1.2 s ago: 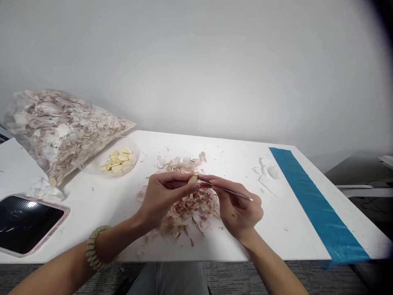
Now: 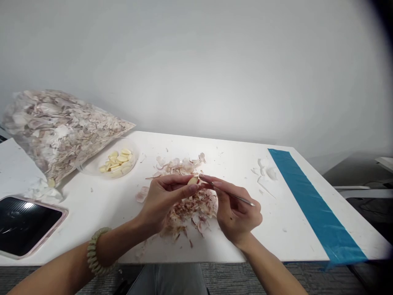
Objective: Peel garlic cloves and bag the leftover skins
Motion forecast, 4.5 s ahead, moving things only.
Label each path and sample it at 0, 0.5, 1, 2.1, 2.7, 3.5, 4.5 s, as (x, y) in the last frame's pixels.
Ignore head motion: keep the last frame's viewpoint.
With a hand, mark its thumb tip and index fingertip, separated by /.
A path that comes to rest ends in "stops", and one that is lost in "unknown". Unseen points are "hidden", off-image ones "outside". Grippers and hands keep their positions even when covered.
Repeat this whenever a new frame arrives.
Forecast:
right hand: (217, 191)/(216, 184) (214, 192)/(210, 186) (211, 193)/(209, 187) (213, 191)/(208, 183) (211, 190)/(205, 183) (212, 189)/(206, 182) (216, 187)/(210, 181)

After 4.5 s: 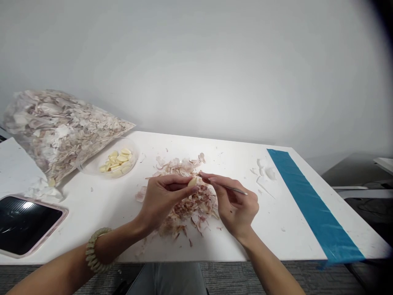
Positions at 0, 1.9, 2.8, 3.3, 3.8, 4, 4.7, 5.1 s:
metal tweezers: (227, 187) hidden hidden (250, 203) (274, 232) (274, 232) (252, 217) (248, 220)
clear plastic bowl of peeled garlic: (115, 161) (115, 161) (115, 161) (115, 161) (153, 152) (219, 179) (280, 205) (300, 178)
left hand: (197, 189)/(194, 179) (157, 174)/(159, 173) (79, 161)/(64, 143) unknown

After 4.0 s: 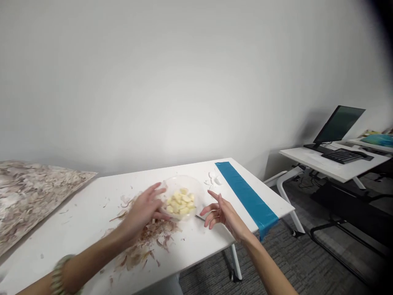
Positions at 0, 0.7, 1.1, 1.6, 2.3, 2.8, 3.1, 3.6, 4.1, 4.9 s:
metal tweezers: (201, 218) (203, 219) (201, 222) (226, 213) (253, 203) (255, 205) stops
clear plastic bowl of peeled garlic: (181, 199) (231, 204) (237, 179) (237, 181) stops
left hand: (162, 201)/(160, 184) (201, 224)/(203, 222) (198, 218)/(197, 224) (219, 218)/(218, 221) (221, 186)/(224, 179) (212, 192)/(212, 190) (185, 202)/(190, 195) (106, 199)/(100, 192) (135, 199)/(135, 190) (96, 211)/(103, 202)
right hand: (217, 193)/(208, 190) (246, 200)/(237, 199) (255, 173)/(246, 176) (249, 184)/(245, 189) (253, 203)/(250, 202) (217, 192)/(214, 182) (190, 195)/(188, 192) (200, 189)/(189, 182) (192, 179)/(184, 174) (169, 178)/(161, 175)

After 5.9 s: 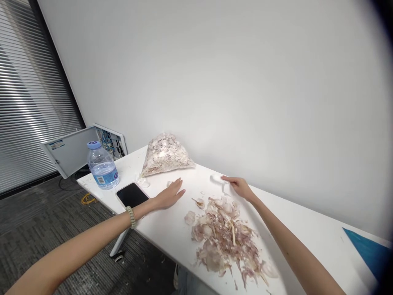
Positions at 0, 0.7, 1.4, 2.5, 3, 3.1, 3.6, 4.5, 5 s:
clear plastic bag of garlic skins: (166, 156) (166, 156) (166, 156) (167, 155) (168, 156) (169, 157) (171, 158) (183, 160) (195, 147)
left hand: (184, 191)/(181, 181) (173, 184)/(168, 177) (218, 197)/(215, 190) (175, 141)/(170, 132) unknown
right hand: (233, 185)/(221, 179) (243, 189)/(229, 182) (320, 260)/(304, 238) (310, 257)/(303, 237) (320, 279)/(314, 253) (318, 271)/(318, 249) (261, 209)/(255, 196) (203, 137)/(202, 138) (217, 116)/(218, 116)

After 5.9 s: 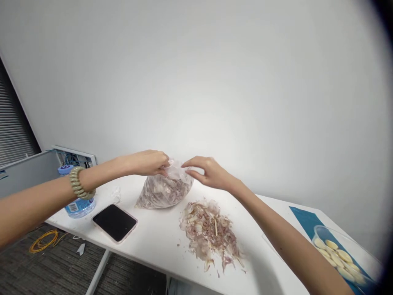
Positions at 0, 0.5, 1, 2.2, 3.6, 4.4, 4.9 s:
clear plastic bag of garlic skins: (165, 187) (179, 187) (175, 187) (165, 178) (169, 178) (170, 181) (163, 174)
pile of loose garlic skins: (210, 234) (210, 234) (210, 234) (210, 234) (206, 227) (216, 179) hidden
left hand: (168, 176)/(158, 173) (185, 220)/(171, 214) (170, 170)/(174, 168) unknown
right hand: (187, 171)/(179, 168) (199, 196)/(202, 192) (199, 188)/(195, 172) (194, 180)/(186, 176) (195, 231)/(191, 217) (215, 174)/(211, 180) unknown

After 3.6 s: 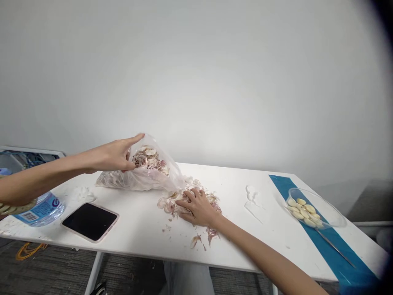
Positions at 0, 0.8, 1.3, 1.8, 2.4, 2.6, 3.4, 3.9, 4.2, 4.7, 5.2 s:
clear plastic bag of garlic skins: (142, 168) (144, 171) (134, 164) (125, 162) (136, 162) (136, 161) (134, 161) (136, 160) (136, 161) (132, 163) (131, 163)
pile of loose garlic skins: (193, 208) (198, 161) hidden hidden hidden hidden hidden hidden hidden hidden hidden
small clump of garlic skins: hidden (211, 207) (211, 207) (211, 207) (211, 207) (210, 206) (192, 195) (176, 188) (181, 193) (161, 149) hidden
left hand: (136, 164)/(141, 135) (138, 168)/(147, 136) (137, 157)/(143, 127) (131, 145)/(130, 119) (136, 145)/(137, 119) (136, 142)/(135, 119) (133, 145)/(132, 121) (131, 145)/(132, 120) (131, 145)/(134, 121) (131, 150)/(136, 122) (128, 144)/(133, 119)
right hand: (180, 215)/(176, 202) (195, 156)/(193, 163) unknown

